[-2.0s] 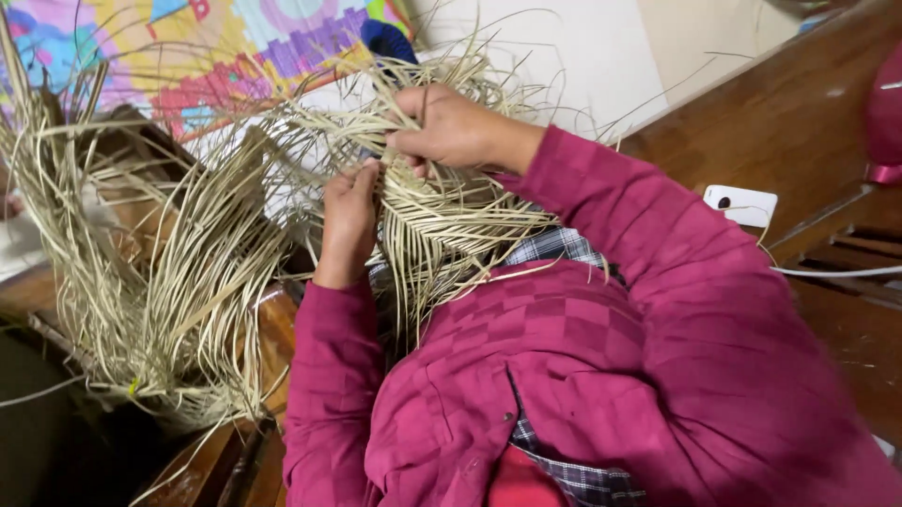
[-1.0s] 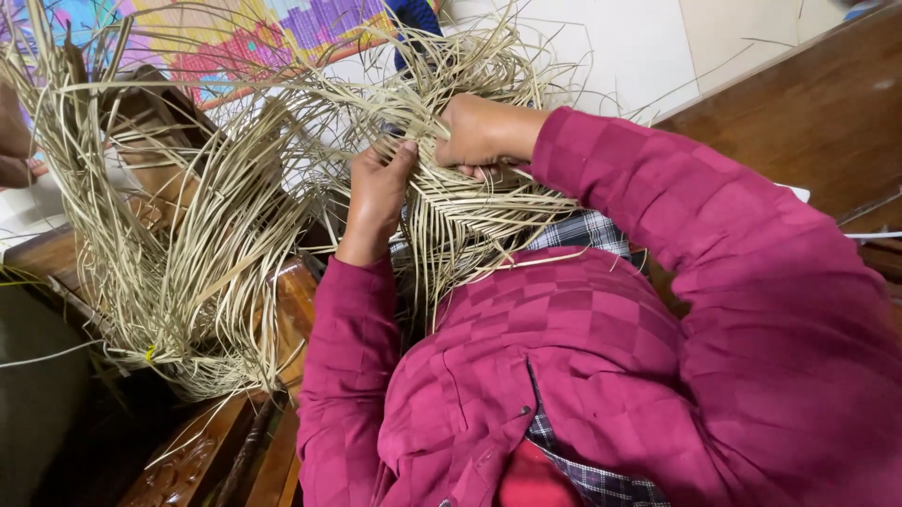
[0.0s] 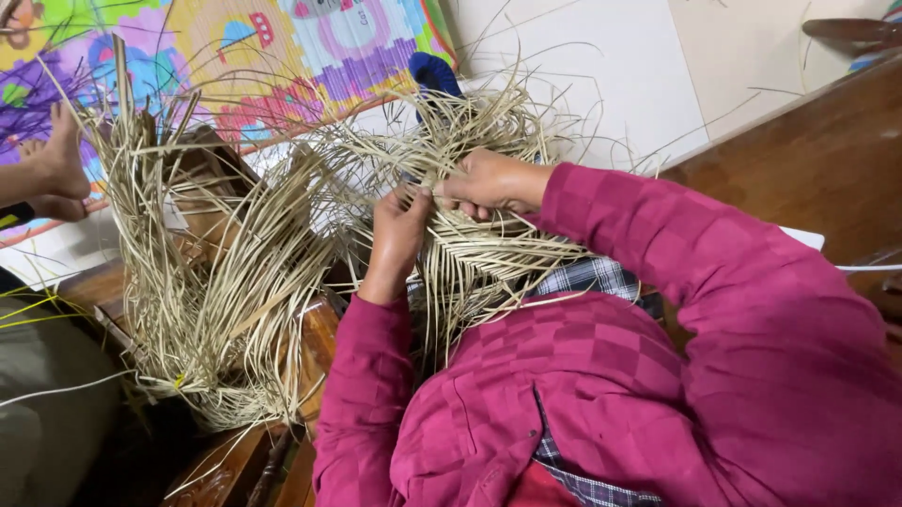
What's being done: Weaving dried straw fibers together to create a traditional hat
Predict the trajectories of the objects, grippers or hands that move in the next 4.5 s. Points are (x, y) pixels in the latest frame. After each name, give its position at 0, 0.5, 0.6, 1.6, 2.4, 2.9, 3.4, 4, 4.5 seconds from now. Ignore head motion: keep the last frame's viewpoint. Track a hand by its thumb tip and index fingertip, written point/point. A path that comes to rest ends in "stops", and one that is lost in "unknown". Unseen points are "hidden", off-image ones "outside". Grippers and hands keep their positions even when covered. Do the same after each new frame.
partly woven straw hat: (469, 228) (473, 222) (471, 224) (465, 213) (474, 218) (471, 222) (470, 213) stops
right hand: (446, 198)/(451, 207) (433, 185)/(441, 193) (418, 180)/(432, 192) (419, 184)/(431, 182) (448, 184)/(461, 196) (446, 212)/(454, 196) (436, 196)/(449, 191) (422, 176)/(433, 189) (424, 184)/(424, 184)

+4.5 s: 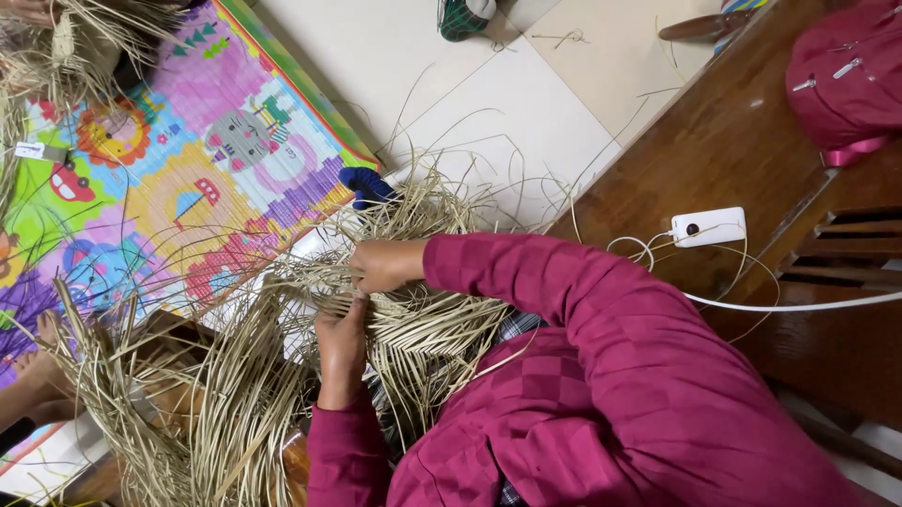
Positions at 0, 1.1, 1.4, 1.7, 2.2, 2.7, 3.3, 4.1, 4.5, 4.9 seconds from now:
left hand: (370, 283)/(372, 290) (368, 285)/(367, 294) (364, 287)/(365, 291) (364, 287)/(364, 290) (365, 290)/(367, 297) (367, 283)/(367, 282) (365, 289)/(361, 292) (364, 288)/(365, 277) (363, 285)/(363, 273) (365, 288)/(368, 283)
right hand: (361, 291)/(364, 289) (357, 300)/(352, 293) (383, 294)/(395, 295) (373, 294)/(393, 290) (375, 306)/(393, 292) (365, 294)/(369, 282) (388, 286)/(390, 283) (362, 277)/(363, 285) (353, 281)/(360, 273) (361, 280)/(365, 280)

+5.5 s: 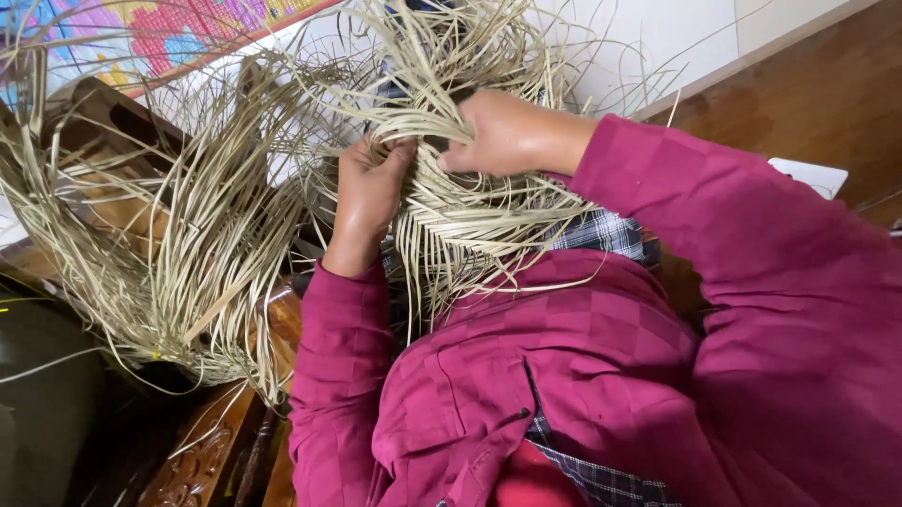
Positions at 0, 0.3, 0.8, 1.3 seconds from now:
left hand: (413, 141)/(418, 136) (411, 137)/(404, 139) (415, 134)/(414, 133) (414, 131)/(411, 115)
right hand: (444, 159)/(460, 165) (454, 161)/(459, 158) (428, 134)/(450, 140) (406, 122)/(422, 126)

